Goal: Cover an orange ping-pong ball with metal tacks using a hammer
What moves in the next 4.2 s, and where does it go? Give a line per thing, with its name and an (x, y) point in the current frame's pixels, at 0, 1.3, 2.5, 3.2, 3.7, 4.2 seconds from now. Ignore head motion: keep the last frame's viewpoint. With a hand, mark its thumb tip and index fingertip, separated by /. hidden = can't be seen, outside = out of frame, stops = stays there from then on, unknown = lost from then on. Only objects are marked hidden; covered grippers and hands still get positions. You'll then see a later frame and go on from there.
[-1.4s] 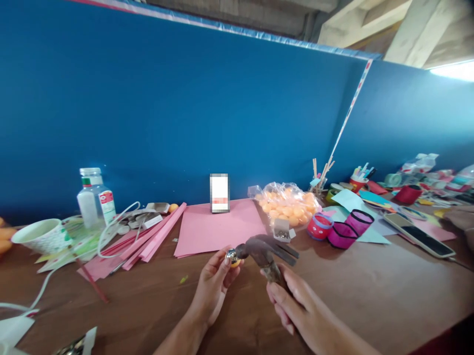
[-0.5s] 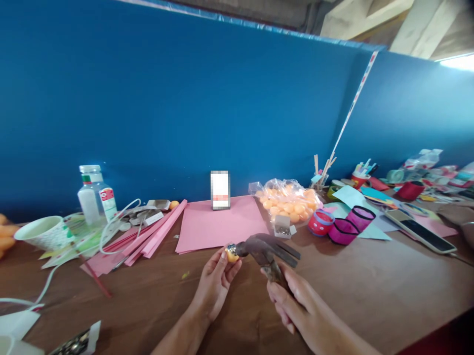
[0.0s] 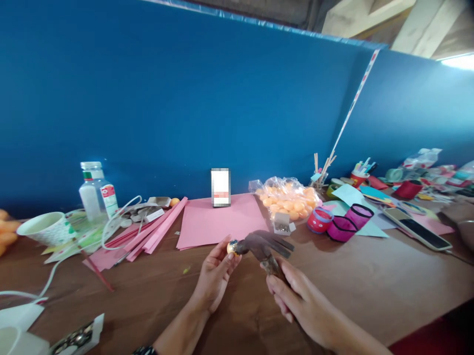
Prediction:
claw hammer with wooden handle: (280, 279) (291, 276) (291, 281) (289, 279) (286, 279) (302, 263)
left hand: (234, 252)/(229, 235) (234, 252)/(240, 245) (236, 255)/(234, 239) (236, 254)/(236, 240) (237, 255)/(235, 238) (231, 250)/(229, 235)
right hand: (271, 275)/(269, 281) (281, 271)/(278, 280) (281, 274)/(281, 286) (279, 272)/(279, 284) (277, 274)/(276, 284) (290, 259)/(285, 268)

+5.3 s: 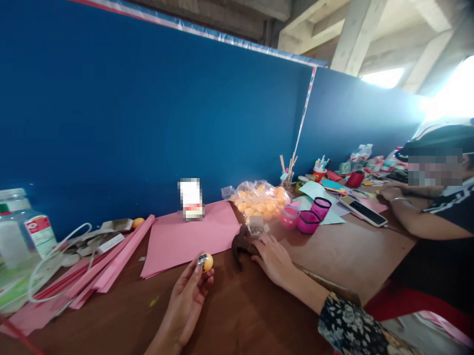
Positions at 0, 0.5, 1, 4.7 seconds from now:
orange ping-pong ball studded with tacks: (205, 261) (210, 262) (212, 264) (226, 278)
left hand: (203, 268)/(201, 254) (204, 267)/(203, 252) (207, 270)/(206, 253) (221, 274)/(216, 266)
right hand: (256, 257)/(251, 243) (225, 269)/(218, 252) (221, 273)/(214, 257) (229, 327)/(224, 309)

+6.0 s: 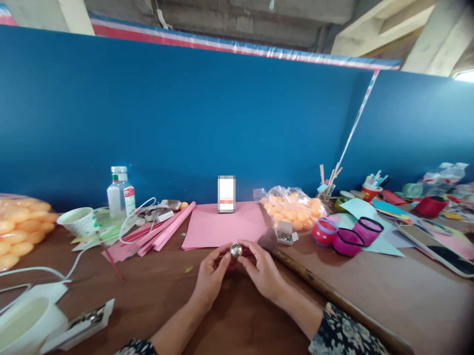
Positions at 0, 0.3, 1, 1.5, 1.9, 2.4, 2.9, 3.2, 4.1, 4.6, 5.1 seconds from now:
left hand: (231, 254)/(234, 244) (235, 260)/(234, 246) (236, 264)/(235, 245) (236, 263)/(234, 247) (234, 266)/(236, 250) (235, 267)/(239, 253) (233, 261)/(235, 245) (232, 260)/(233, 246) (232, 257)/(229, 244) (238, 261)/(236, 250) (239, 261)/(236, 251)
right hand: (242, 258)/(238, 243) (243, 258)/(238, 246) (242, 258)/(236, 248) (241, 258)/(236, 247) (241, 259)/(237, 247) (240, 259)/(237, 250) (245, 251)/(241, 245) (242, 253)/(241, 248) (250, 261)/(247, 250) (284, 229)/(285, 235) (280, 235)/(282, 236)

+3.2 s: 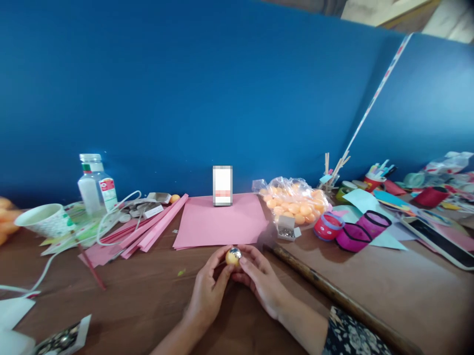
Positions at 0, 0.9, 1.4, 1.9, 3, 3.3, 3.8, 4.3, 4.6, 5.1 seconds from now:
metal tack: hidden hidden hidden hidden (254, 249) (241, 255) (243, 257) (239, 259) stops
right hand: (242, 258)/(240, 250) (252, 269)/(248, 254) (287, 226)/(287, 232) (282, 232)/(284, 233) (254, 248)/(253, 247) (242, 254)/(241, 255) (245, 256)/(245, 258) (242, 261)/(241, 262) stops

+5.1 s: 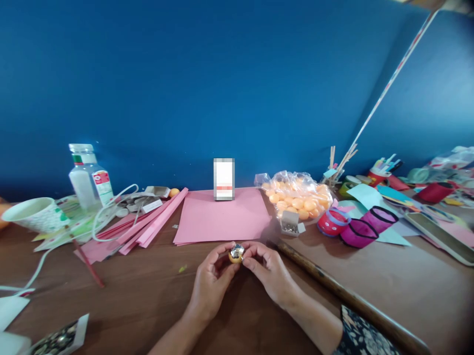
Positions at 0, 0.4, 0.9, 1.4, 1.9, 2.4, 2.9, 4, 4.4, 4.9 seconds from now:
left hand: (238, 262)/(234, 245) (238, 263)/(234, 245) (238, 262)/(235, 246) (236, 263)/(235, 248) (237, 262)/(236, 250) (236, 263)/(236, 249) (236, 264)/(236, 250) (230, 255)/(233, 244) (233, 257)/(235, 242) (231, 252)/(232, 244)
right hand: (245, 259)/(244, 263) (245, 259)/(244, 263) (244, 261)/(245, 264) (243, 260)/(245, 264) (243, 262)/(246, 264) (243, 263)/(247, 264) (244, 263)/(247, 264) (242, 262)/(244, 249) (243, 259)/(241, 246) (287, 226)/(282, 224)

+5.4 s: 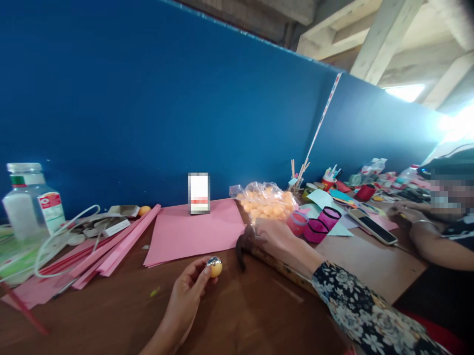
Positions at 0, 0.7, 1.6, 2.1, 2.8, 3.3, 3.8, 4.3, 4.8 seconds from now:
orange ping-pong ball studded with tacks: (214, 266) (215, 267) (214, 266) (212, 266) (206, 261) (206, 263) (208, 263) stops
metal tack: hidden hidden hidden (245, 241) (217, 262) (219, 262) (216, 261) (217, 263) (215, 268)
left hand: (211, 266)/(212, 258) (210, 265)/(211, 258) (210, 266)/(211, 258) (208, 264)/(209, 257) (204, 264)/(200, 249) (205, 265)/(202, 249) (209, 267)/(204, 250) stops
right hand: (263, 234)/(263, 238) (264, 232)/(265, 235) (263, 229)/(265, 234) (250, 241)/(247, 242) (219, 263)/(218, 265) (222, 261)/(222, 266) (222, 262)/(217, 265) (221, 263)/(218, 264) (218, 268)/(218, 269)

